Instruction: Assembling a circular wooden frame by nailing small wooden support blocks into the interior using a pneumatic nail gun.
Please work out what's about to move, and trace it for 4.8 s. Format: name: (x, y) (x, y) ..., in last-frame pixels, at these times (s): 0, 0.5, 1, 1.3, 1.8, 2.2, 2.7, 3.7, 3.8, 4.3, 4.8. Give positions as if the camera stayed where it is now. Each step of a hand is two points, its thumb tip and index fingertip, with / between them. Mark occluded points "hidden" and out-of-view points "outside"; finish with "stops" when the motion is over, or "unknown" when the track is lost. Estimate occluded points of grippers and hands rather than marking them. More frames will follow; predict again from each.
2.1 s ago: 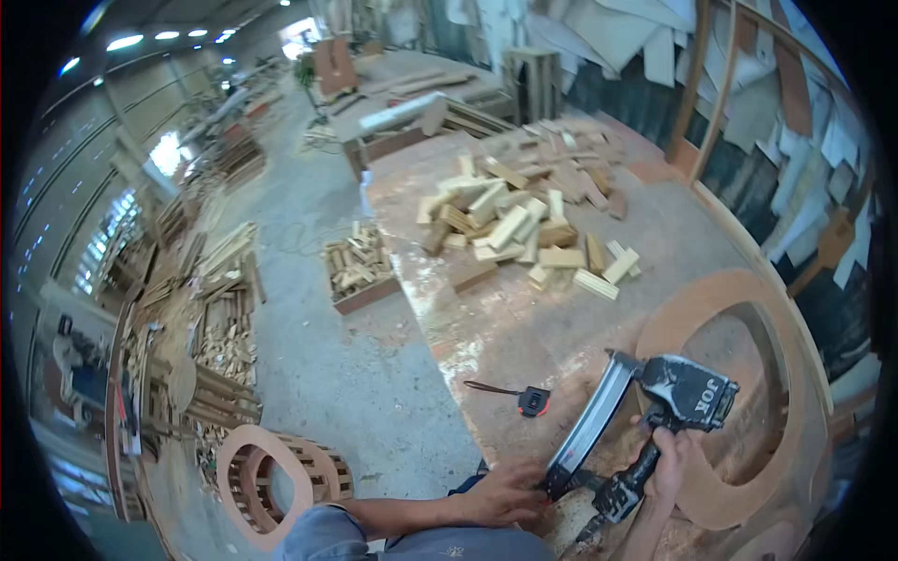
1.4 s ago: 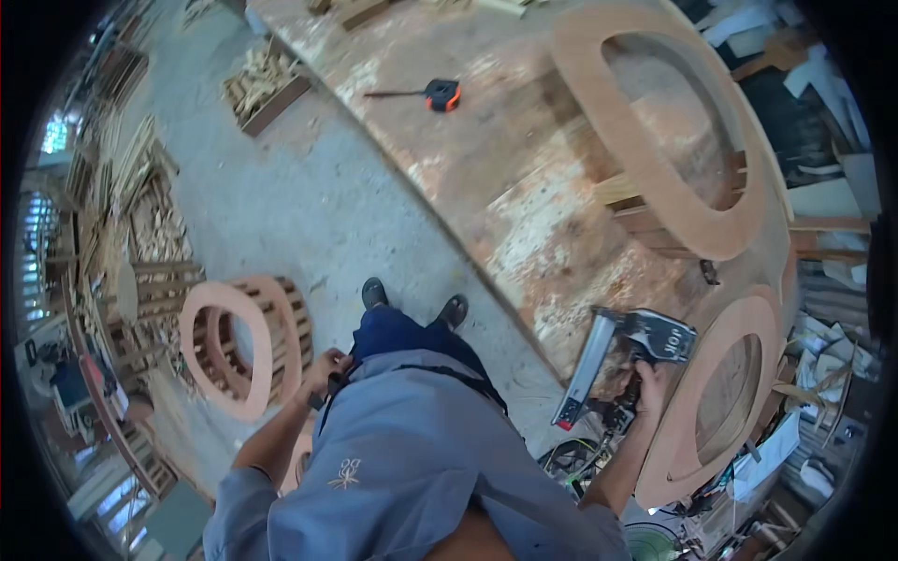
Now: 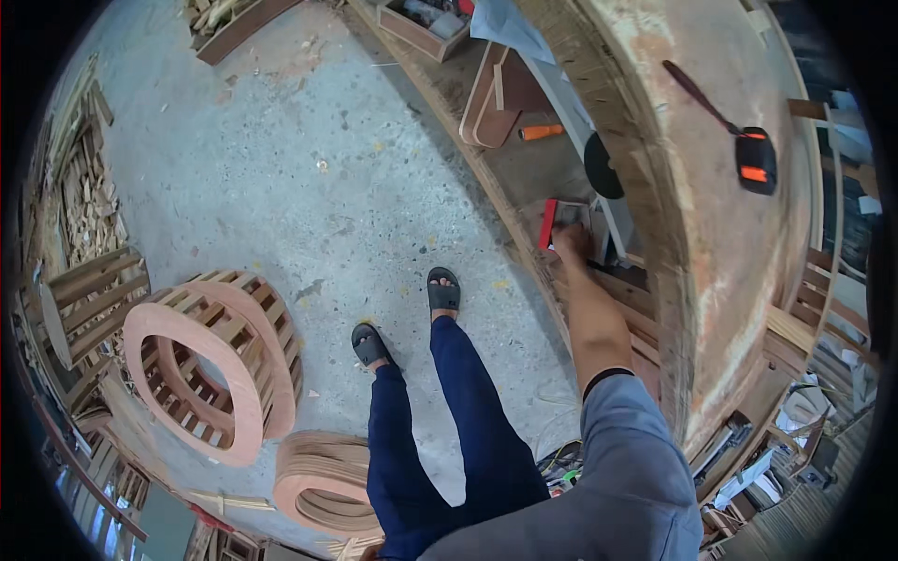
small red cardboard nail box: (564, 224) (570, 237) (452, 248) (431, 250) stops
silver nail strips: hidden hidden (447, 345) (449, 461) (594, 446) (641, 463) (707, 461) (680, 448) (682, 449) hidden hidden
left hand: (381, 512)/(382, 500) (362, 519)/(360, 515) (399, 377)/(398, 361) (452, 430)/(460, 426) (617, 420)/(618, 425) (664, 438)/(652, 448) (722, 453)/(715, 446) (686, 454)/(678, 447) (681, 458)/(674, 450) (661, 489)/(650, 480) (681, 473)/(664, 464)
right hand: (560, 231)/(569, 231) (575, 233)/(583, 229) (459, 358)/(462, 352) (457, 482)/(465, 468) (705, 459)/(704, 454) (695, 439)/(693, 434) (705, 465)/(702, 458) (684, 452)/(681, 451) (686, 452)/(683, 451) (713, 444)/(716, 441) (725, 447)/(719, 439)

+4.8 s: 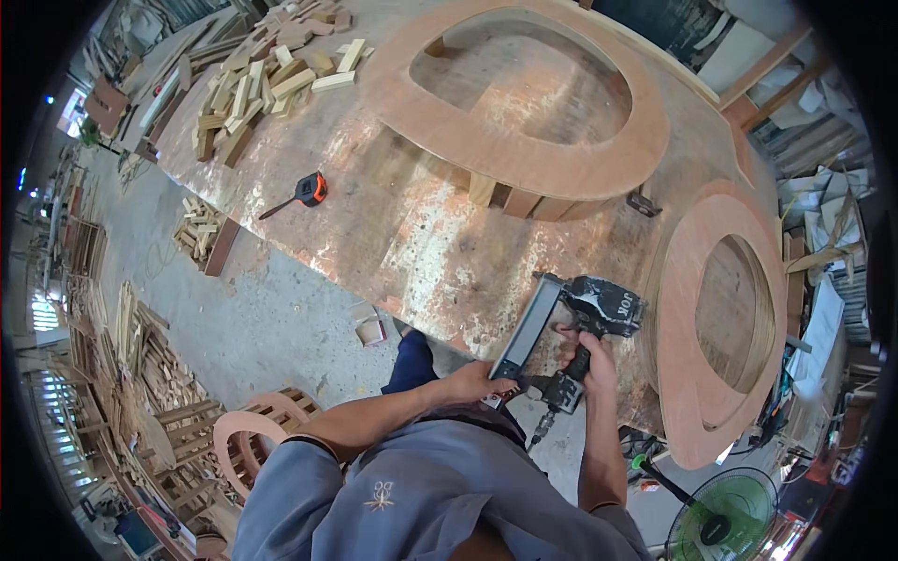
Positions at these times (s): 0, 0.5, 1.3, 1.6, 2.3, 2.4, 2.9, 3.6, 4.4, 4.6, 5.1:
black JOK pneumatic nail gun: (578, 325) (560, 176) (543, 211) (484, 247) (452, 252) (460, 258) (470, 269) (454, 257) (467, 266) (499, 231) (489, 137)
oval plywood ring frame with support blocks: (498, 157) (480, 152) (444, 131) stops
brown wooden block: hidden hidden hidden hidden (302, 156) (341, 149) (337, 130) stops
pale wooden block: hidden hidden hidden hidden hidden hidden hidden (345, 144) (453, 179) stops
left hand: (516, 382)/(509, 383) (455, 163)/(470, 170) (385, 186)/(392, 186) (245, 131)/(242, 131) (292, 155)/(297, 155) (335, 150)/(347, 142) (332, 134)/(328, 132) (339, 156)/(347, 148) (457, 172)/(466, 168) stops
right hand: (583, 333)/(572, 331) (554, 222)/(556, 217) (549, 258)/(560, 267) (492, 287)/(501, 281) (447, 291)/(460, 294) (453, 299)/(465, 303) (469, 305)/(475, 308) (442, 298)/(458, 286) (463, 307)/(474, 303) (495, 284)/(501, 290) (491, 172)/(510, 172)

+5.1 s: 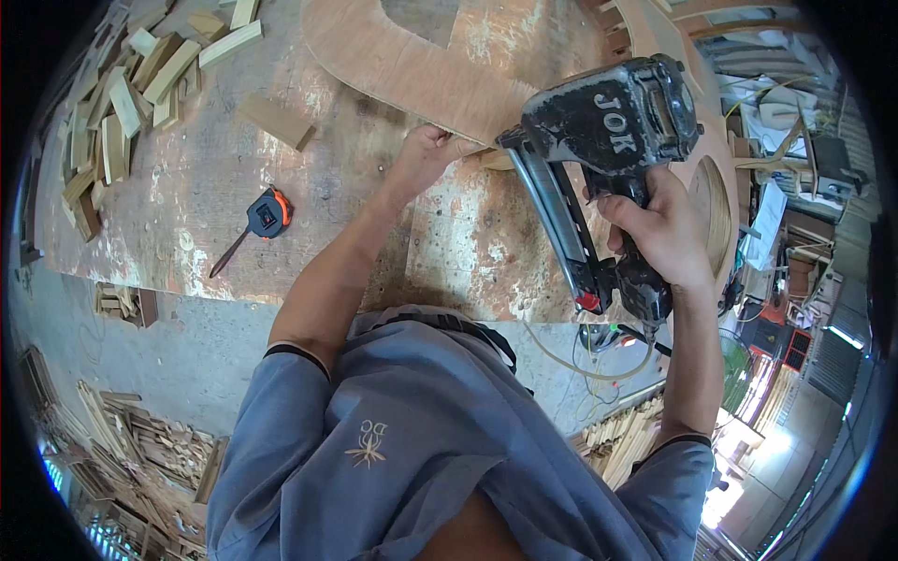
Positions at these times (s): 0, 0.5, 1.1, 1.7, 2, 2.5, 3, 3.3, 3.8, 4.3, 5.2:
black JOK pneumatic nail gun: (596, 154) (584, 138) (580, 116) (595, 180) (599, 178) (586, 174) (582, 155) (556, 121) (531, 86) (504, 65) (533, 103)
tan wooden block: (171, 70) (171, 70) (171, 70) (155, 62) (212, 44) (406, 124) (407, 121) (407, 120) (407, 120) (396, 118) (396, 118)
pale wooden block: (164, 108) (164, 108) (164, 108) (164, 108) (164, 108) (164, 108) (164, 108) (164, 108) (164, 108) (164, 108) (294, 84)
left hand: (473, 142)/(478, 128) (472, 143)/(478, 129) (406, 142)/(409, 122) (180, 75)/(173, 65) (233, 57)/(221, 51) (418, 131)/(419, 111) (419, 117)/(425, 104) (420, 116)/(428, 103) (421, 117)/(430, 101) (278, 108)/(276, 86) (306, 99)/(311, 81)
right hand: (603, 201)/(608, 188) (595, 186)/(603, 173) (589, 170)/(599, 161) (589, 226)/(588, 230) (579, 224)/(581, 226) (582, 217)/(585, 225) (583, 208)/(589, 210) (561, 176)/(572, 174) (541, 142)/(556, 136) (526, 125)/(543, 126) (537, 149)/(540, 157)

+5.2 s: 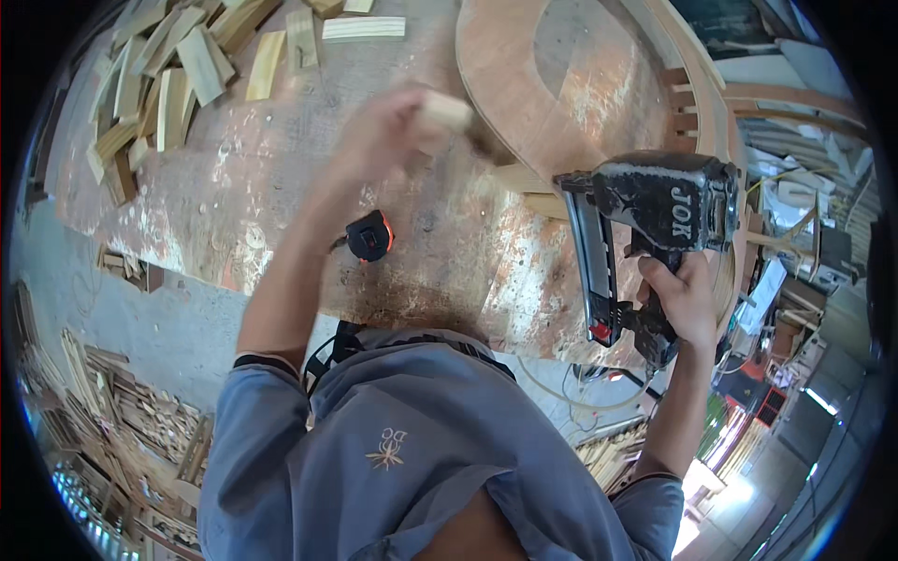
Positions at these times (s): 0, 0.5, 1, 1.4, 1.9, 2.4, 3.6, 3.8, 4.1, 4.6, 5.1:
black JOK pneumatic nail gun: (650, 222) (647, 216) (647, 207) (635, 176) (631, 150) (626, 138) (651, 269) (651, 275) (649, 275) (654, 268) (653, 265)
oval plywood ring frame with support blocks: (530, 123) (530, 123) (530, 123) (530, 123) (530, 123) (500, 84) (520, 161) stops
pale wooden block: (441, 119) (484, 156) (487, 147) (489, 145) (489, 143) (509, 228) stops
whitish wooden block: (363, 28) (363, 28) (363, 28) (363, 28) (363, 28) (363, 28) (440, 117) (471, 200) (481, 206) (482, 207) (482, 194)
left hand: (437, 132)/(442, 112) (498, 161)/(500, 144) (504, 141)/(509, 123) (505, 141)/(511, 127) (485, 122)/(498, 117) (468, 38)/(490, 56) (446, 140)/(445, 96) (481, 218)/(486, 181) (487, 212)/(493, 187) (486, 204)/(490, 184) (498, 194)/(513, 176)
right hand: (644, 261)/(642, 265) (645, 261)/(638, 258) (651, 255)/(641, 239) (635, 225)/(632, 218) (632, 208)/(623, 192) (626, 192)/(631, 201) (636, 303)/(632, 310) (635, 303)/(629, 305) (634, 304)/(626, 299) (641, 299)/(637, 299) (640, 309)/(635, 288)

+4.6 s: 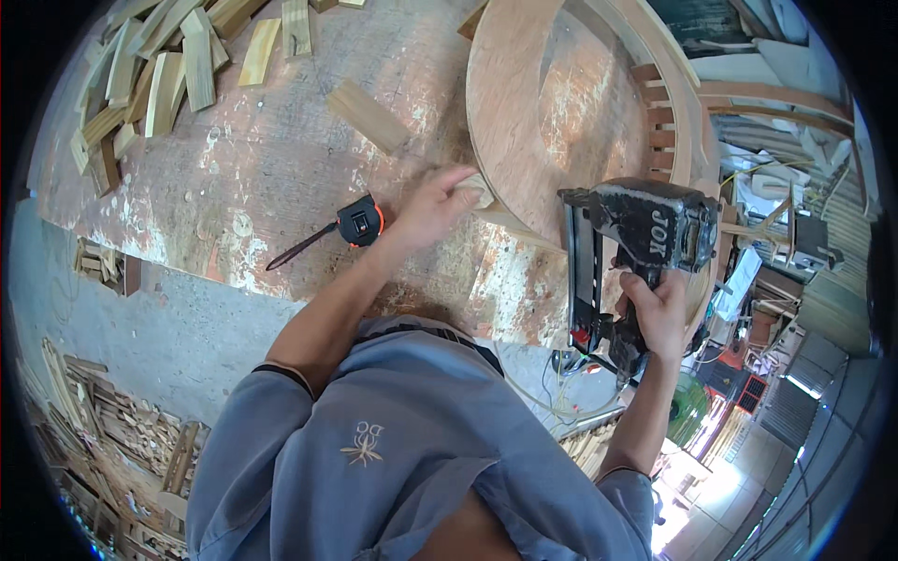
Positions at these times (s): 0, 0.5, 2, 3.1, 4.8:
black JOK pneumatic nail gun: (638, 245) (638, 241) (606, 205) (633, 283) (646, 297)
whitish wooden block: (474, 191) (476, 179) (535, 259) stops
greyish wooden block: (296, 27) (296, 27) (296, 27) (294, 16) (515, 237)
left hand: (476, 190)/(479, 171) (489, 179)/(501, 164) (433, 91)/(434, 74) (334, 25)/(313, 32) (524, 239)/(531, 228)
right hand: (628, 275)/(624, 274) (629, 281)/(622, 263) (602, 255)/(600, 250) (617, 316)/(614, 323) (634, 328)/(636, 328)

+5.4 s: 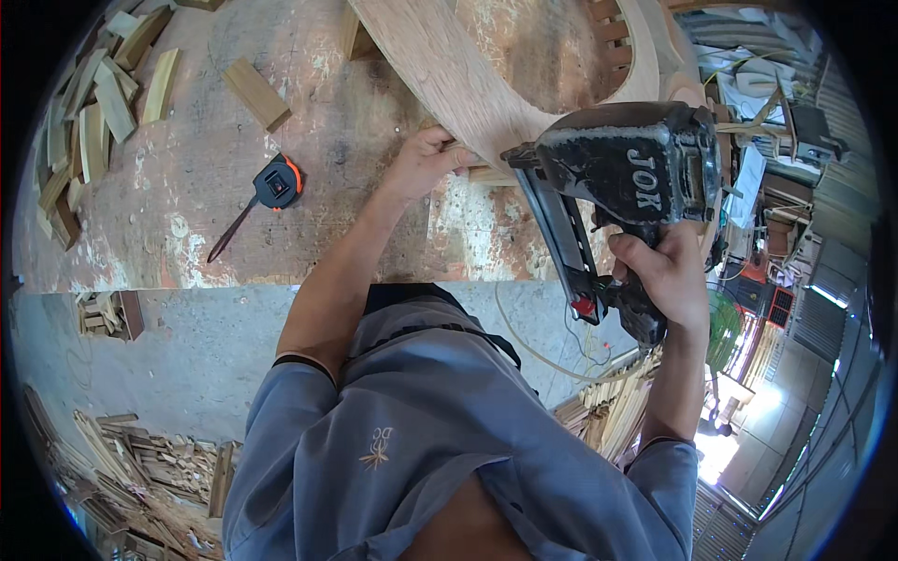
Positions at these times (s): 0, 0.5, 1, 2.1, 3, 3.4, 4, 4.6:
black JOK pneumatic nail gun: (617, 187) (606, 177) (592, 152) (605, 183) (614, 173) (618, 165) (595, 134) (591, 110)
oval plywood ring frame with support blocks: (456, 81) (456, 81) (447, 67) (413, 23) stops
yellowish wooden block: (160, 86) (160, 86) (160, 86) (182, 61) (414, 122) (422, 110) (427, 118) (425, 110)
left hand: (472, 154)/(480, 141) (469, 141)/(475, 136) (444, 83)/(458, 94) (182, 67)/(152, 66) (414, 129)/(421, 114) (432, 113)/(442, 94) (438, 121)/(450, 98) (432, 106)/(444, 92)
right hand: (613, 240)/(613, 231) (605, 230)/(607, 223) (600, 214)/(604, 214) (596, 214)/(598, 232) (607, 214)/(599, 199) (607, 209)/(597, 189) (598, 188)/(588, 152) (579, 155)/(579, 156)

